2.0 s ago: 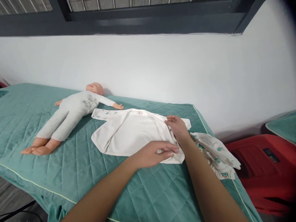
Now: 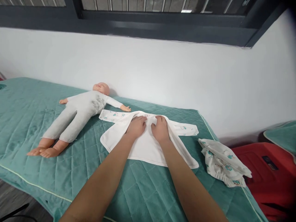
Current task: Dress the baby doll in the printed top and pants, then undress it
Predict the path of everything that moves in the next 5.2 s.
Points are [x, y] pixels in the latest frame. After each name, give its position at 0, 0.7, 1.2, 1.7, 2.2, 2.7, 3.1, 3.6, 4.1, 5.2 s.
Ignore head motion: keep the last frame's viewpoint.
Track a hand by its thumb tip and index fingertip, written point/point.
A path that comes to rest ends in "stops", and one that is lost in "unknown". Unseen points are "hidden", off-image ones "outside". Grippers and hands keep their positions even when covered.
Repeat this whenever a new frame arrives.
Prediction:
baby doll with white cloth body: [84, 104] [84, 104] [84, 104] [84, 104] [84, 104] [88, 102] [85, 93] [141, 118] [150, 121] [156, 127]
white baby top with printed sleeves: [147, 138] [145, 139] [146, 134] [146, 134] [146, 134] [146, 134] [146, 134] [146, 134] [146, 134] [134, 139]
left hand: [144, 122]/[148, 119] [140, 120]/[141, 116] [144, 124]/[143, 117] [143, 136]/[143, 128] [67, 126]/[74, 119] [67, 104]/[74, 106] [61, 97]/[71, 99] [130, 125]/[134, 120] [134, 124]/[138, 126] [122, 115]/[124, 117]
right hand: [155, 123]/[155, 117] [150, 124]/[148, 119] [147, 124]/[148, 118] [146, 134]/[148, 126] [121, 118]/[120, 110] [99, 86]/[110, 88] [90, 75]/[107, 76] [145, 96]/[146, 98] [154, 103]/[159, 102] [126, 113]/[131, 110]

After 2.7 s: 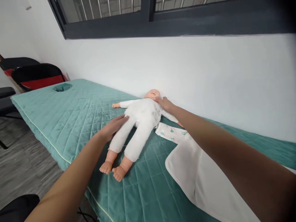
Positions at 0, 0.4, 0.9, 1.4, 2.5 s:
baby doll with white cloth body: [142, 113] [148, 106] [251, 164] [247, 164] [257, 176]
white baby top with printed sleeves: [217, 170] [217, 170] [217, 170] [217, 170] [206, 179]
left hand: [130, 116]/[131, 116] [137, 112]/[139, 113] [279, 197]/[237, 165] [241, 173]/[233, 171] [189, 139]/[190, 142]
right hand: [155, 96]/[162, 98] [158, 85]/[167, 86] [256, 128]/[242, 125] [252, 134]/[247, 130] [201, 140]/[201, 135]

